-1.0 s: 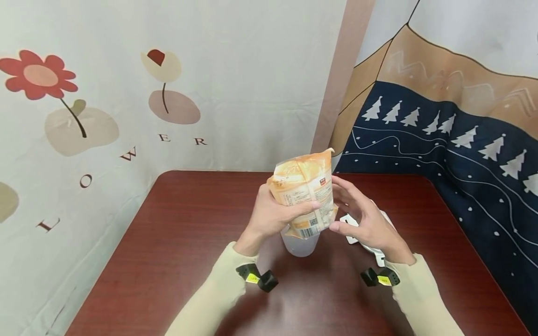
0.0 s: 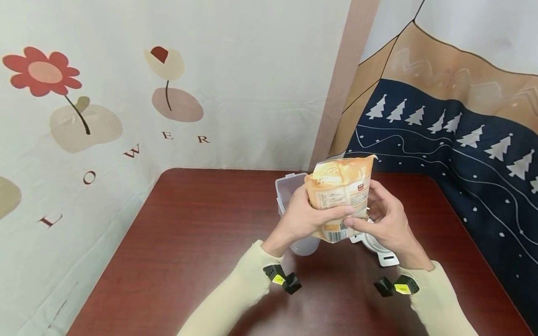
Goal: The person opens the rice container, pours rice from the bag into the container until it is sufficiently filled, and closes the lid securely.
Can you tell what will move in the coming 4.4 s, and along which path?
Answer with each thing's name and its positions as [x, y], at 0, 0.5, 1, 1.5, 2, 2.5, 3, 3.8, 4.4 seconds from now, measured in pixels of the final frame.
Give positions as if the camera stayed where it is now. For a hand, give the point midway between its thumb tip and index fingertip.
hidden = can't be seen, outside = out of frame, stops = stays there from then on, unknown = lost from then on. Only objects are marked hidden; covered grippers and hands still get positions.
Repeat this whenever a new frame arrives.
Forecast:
orange and white rice bag: [340, 196] [360, 188] [367, 188] [372, 190] [374, 192] [372, 196] [368, 199] [366, 198] [363, 197]
left hand: [341, 199] [344, 204] [355, 205] [363, 207] [363, 208] [361, 209] [358, 210] stops
right hand: [344, 198] [363, 191] [372, 191] [377, 193] [380, 195] [377, 198] [372, 200] [373, 196] [371, 195]

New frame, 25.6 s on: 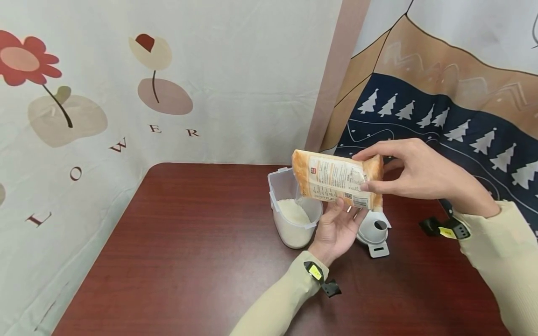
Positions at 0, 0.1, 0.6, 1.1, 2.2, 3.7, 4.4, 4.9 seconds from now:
orange and white rice bag: [338, 178] [338, 178] [338, 179] [337, 179] [335, 178] [330, 176] [328, 176] [326, 175]
left hand: [338, 190] [338, 189] [339, 189] [339, 189] [337, 188] [331, 187] [340, 189] [354, 204]
right hand: [352, 176] [352, 176] [353, 175] [351, 174] [347, 172] [350, 174] [347, 172] [340, 170]

